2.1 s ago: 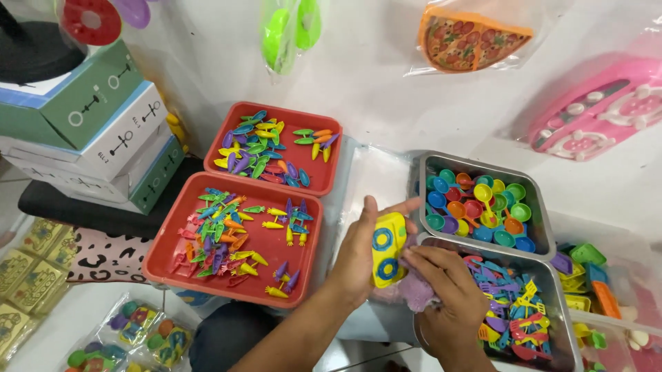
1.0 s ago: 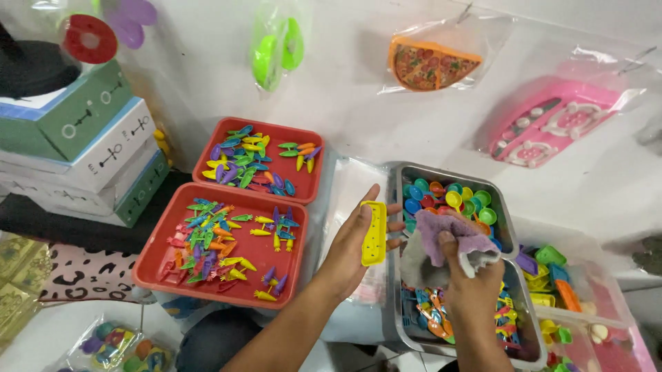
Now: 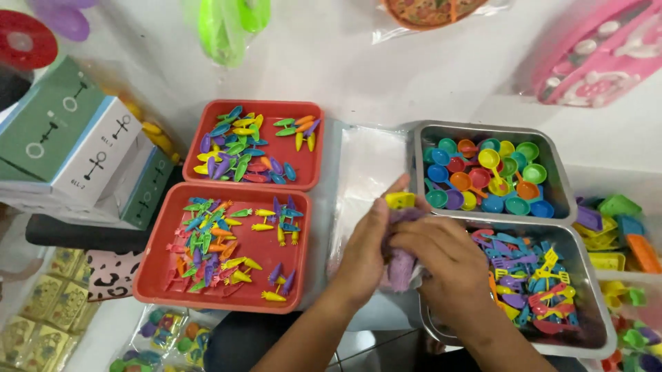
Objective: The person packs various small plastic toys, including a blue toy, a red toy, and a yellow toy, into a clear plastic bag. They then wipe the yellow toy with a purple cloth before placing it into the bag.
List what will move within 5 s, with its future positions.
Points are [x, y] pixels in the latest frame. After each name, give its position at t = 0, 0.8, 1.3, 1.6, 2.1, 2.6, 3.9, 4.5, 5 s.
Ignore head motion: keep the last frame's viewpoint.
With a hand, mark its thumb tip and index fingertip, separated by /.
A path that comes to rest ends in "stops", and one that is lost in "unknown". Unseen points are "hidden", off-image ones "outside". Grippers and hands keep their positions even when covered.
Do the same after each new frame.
yellow toy stove with blue burners: [399, 207] [412, 241] [412, 234] [416, 220] [421, 224] [413, 246] [390, 233] [375, 239] [383, 246]
purple cloth: [402, 253] [435, 253] [428, 246] [431, 252] [442, 251] [433, 252] [457, 238] [441, 219] [429, 228]
left hand: [378, 202]/[408, 181] [407, 223]/[433, 204] [401, 221]/[423, 197] [410, 227]/[425, 195] [413, 233]/[430, 191] [400, 224]/[431, 203] [418, 236]/[413, 219] [389, 227]/[395, 201] [413, 239]/[410, 234]
right hand: [413, 262]/[393, 239] [422, 262]/[424, 241] [424, 252]/[426, 232] [421, 261]/[424, 242] [428, 266]/[434, 235] [440, 246]/[431, 233] [463, 223]/[459, 203] [467, 222]/[490, 197] [458, 244]/[445, 225]

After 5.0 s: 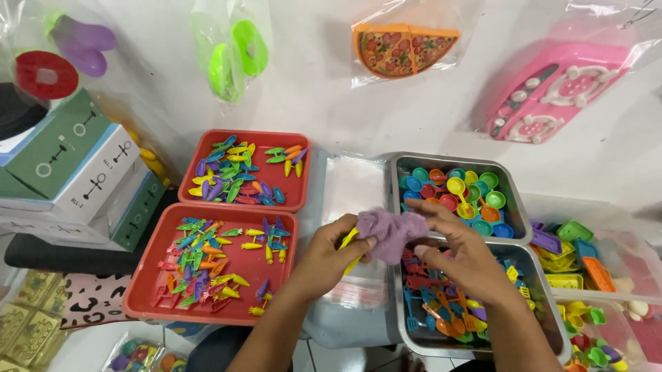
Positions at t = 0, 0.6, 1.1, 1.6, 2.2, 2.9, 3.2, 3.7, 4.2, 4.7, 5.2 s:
yellow toy stove with blue burners: [351, 248] [338, 236] [335, 222] [360, 237] [350, 243] [352, 237] [350, 238] [362, 230] [371, 230] [357, 236] [352, 237]
purple cloth: [391, 232] [386, 238] [392, 230] [407, 266] [411, 257] [371, 272] [378, 268] [371, 279] [377, 276] [367, 284] [378, 270]
left hand: [376, 242]/[374, 237] [365, 238]/[354, 212] [361, 229]/[346, 187] [401, 261]/[386, 212] [368, 231]/[374, 223] [335, 211]/[367, 202] [328, 209]/[362, 197] [341, 215]/[378, 206] [354, 220]/[384, 205] [338, 215]/[371, 198] [329, 215]/[363, 190]
right hand: [415, 247]/[405, 231] [423, 221]/[433, 236] [425, 228]/[423, 208] [412, 240]/[409, 233] [424, 255]/[417, 230] [371, 280]/[356, 250] [381, 283]/[362, 247] [368, 284]/[355, 254] [368, 280]/[363, 249] [364, 286]/[354, 258] [373, 274]/[365, 245]

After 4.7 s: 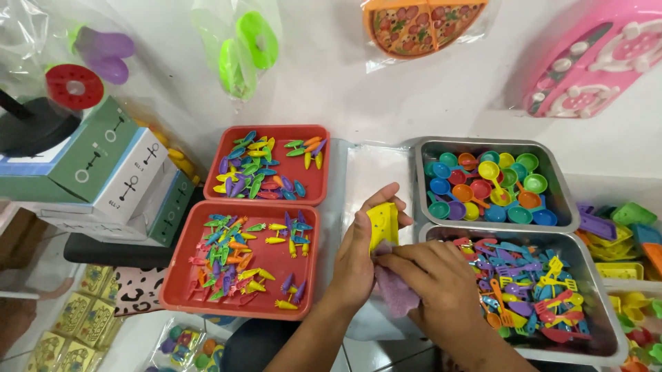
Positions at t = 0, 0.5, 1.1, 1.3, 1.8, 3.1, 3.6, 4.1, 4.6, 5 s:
yellow toy stove with blue burners: [382, 234] [377, 235] [390, 229] [386, 234] [379, 233] [385, 241] [373, 238] [410, 224] [383, 230] [382, 231]
purple cloth: [394, 284] [406, 269] [416, 262] [410, 275] [401, 265] [406, 266] [437, 232] [457, 232] [416, 243] [402, 236]
left hand: [360, 212]/[396, 191] [350, 213]/[387, 183] [386, 239]/[402, 192] [369, 224]/[397, 188] [360, 214]/[390, 187] [368, 210]/[399, 200] [356, 203]/[390, 189] [397, 227]/[401, 200] [381, 214]/[385, 198] [369, 212]/[395, 180]
right hand: [392, 285]/[379, 257] [401, 273]/[391, 243] [399, 266]/[401, 246] [406, 280]/[392, 257] [392, 277]/[379, 258] [410, 275]/[393, 248] [438, 235]/[437, 214] [426, 238]/[426, 222] [409, 267]/[411, 237] [409, 274]/[399, 211]

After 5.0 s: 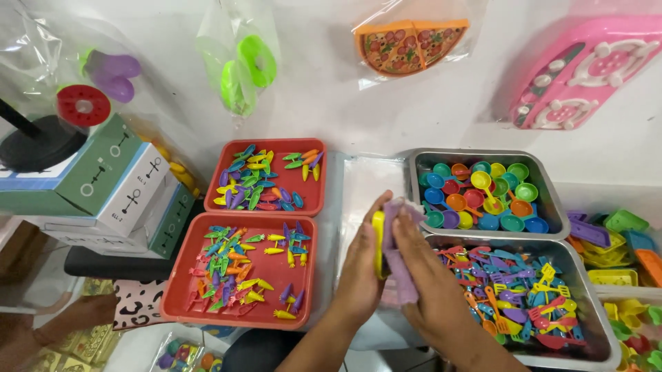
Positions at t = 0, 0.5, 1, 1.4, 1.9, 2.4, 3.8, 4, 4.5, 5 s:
yellow toy stove with blue burners: [379, 243] [387, 220] [373, 219] [356, 222] [349, 227] [375, 225] [368, 223] [364, 222] [353, 220] [397, 251]
purple cloth: [398, 248] [385, 275] [373, 282] [364, 285] [376, 281] [391, 279] [386, 278] [383, 282] [374, 284] [421, 252]
left hand: [365, 224]/[390, 194] [343, 229]/[390, 196] [315, 235]/[370, 182] [299, 241]/[353, 186] [307, 218]/[344, 189] [345, 231]/[381, 189] [347, 215]/[376, 189] [343, 215]/[371, 187] [317, 217]/[357, 183] [378, 230]/[418, 206]
right hand: [406, 285]/[394, 223] [374, 300]/[370, 258] [372, 308]/[361, 260] [364, 307]/[354, 272] [373, 302]/[363, 269] [381, 287]/[386, 232] [380, 291]/[382, 257] [380, 298]/[380, 268] [374, 303]/[363, 264] [415, 253]/[415, 223]

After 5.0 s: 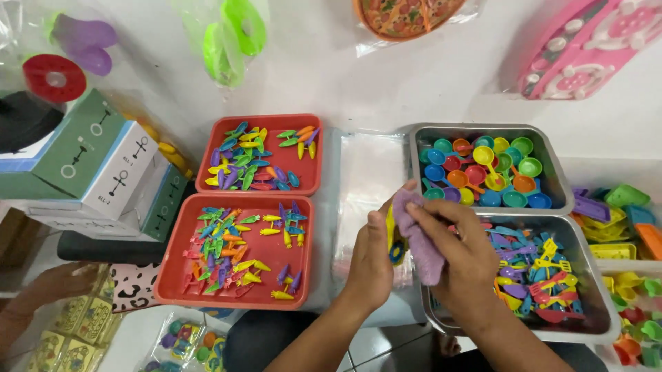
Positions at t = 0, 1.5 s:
yellow toy stove with blue burners: [394, 236] [354, 212]
purple cloth: [419, 236] [385, 269]
left hand: [374, 213]/[417, 187] [317, 205]/[344, 182]
right hand: [413, 237]/[413, 205] [377, 274]/[368, 253]

